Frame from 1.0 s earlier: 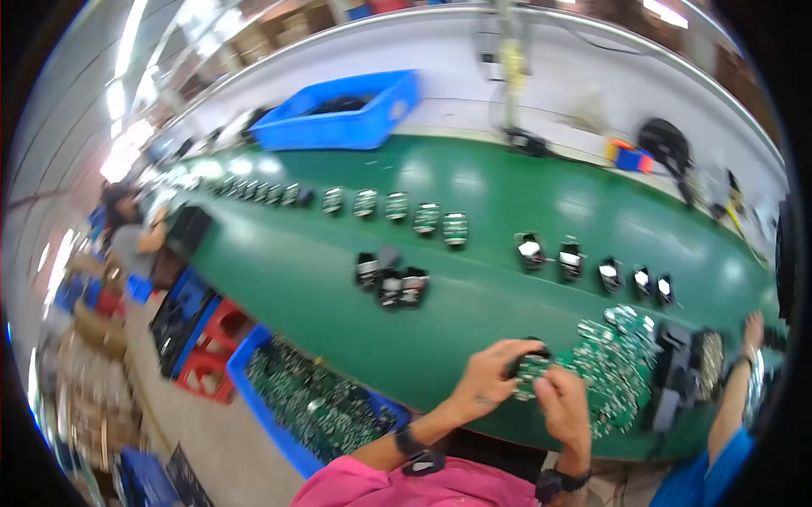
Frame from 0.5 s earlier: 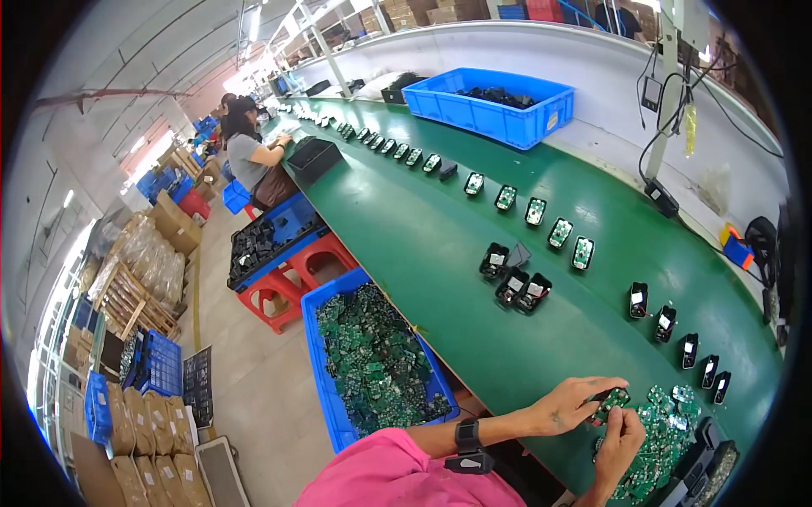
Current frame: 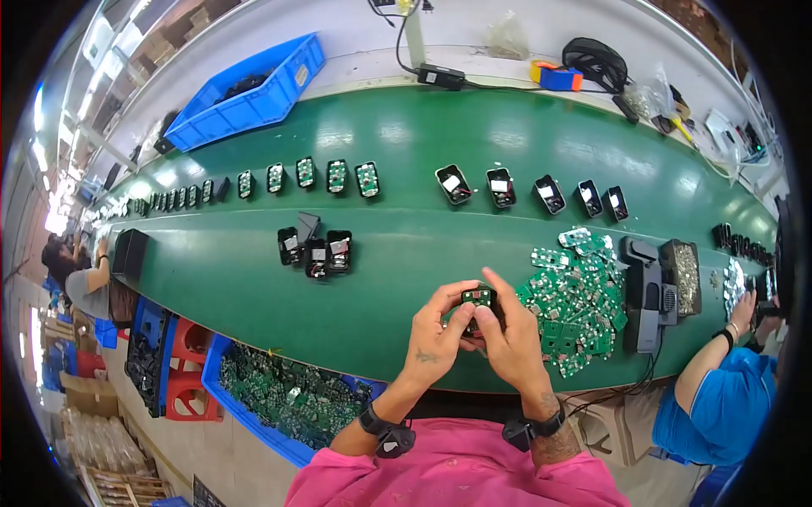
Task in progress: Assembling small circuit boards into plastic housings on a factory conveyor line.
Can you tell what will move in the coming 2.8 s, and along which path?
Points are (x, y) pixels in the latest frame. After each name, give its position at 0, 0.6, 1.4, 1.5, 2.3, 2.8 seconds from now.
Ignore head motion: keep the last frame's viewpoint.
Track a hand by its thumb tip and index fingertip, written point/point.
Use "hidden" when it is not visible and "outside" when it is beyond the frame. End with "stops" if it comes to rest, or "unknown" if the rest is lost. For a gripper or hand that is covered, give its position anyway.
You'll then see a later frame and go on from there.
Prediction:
black plastic housing: (478, 311) (473, 306) (461, 286) (462, 287) (473, 302) (470, 302)
left hand: (469, 306)/(472, 283) (468, 301)/(470, 279) (458, 304)/(453, 265) (459, 307)/(456, 267) (459, 318)/(467, 279) (460, 301)/(463, 278)
right hand: (482, 310)/(486, 279) (478, 305)/(478, 275) (489, 308)/(491, 308) (490, 307)/(491, 308) (482, 303)/(489, 320) (474, 299)/(476, 272)

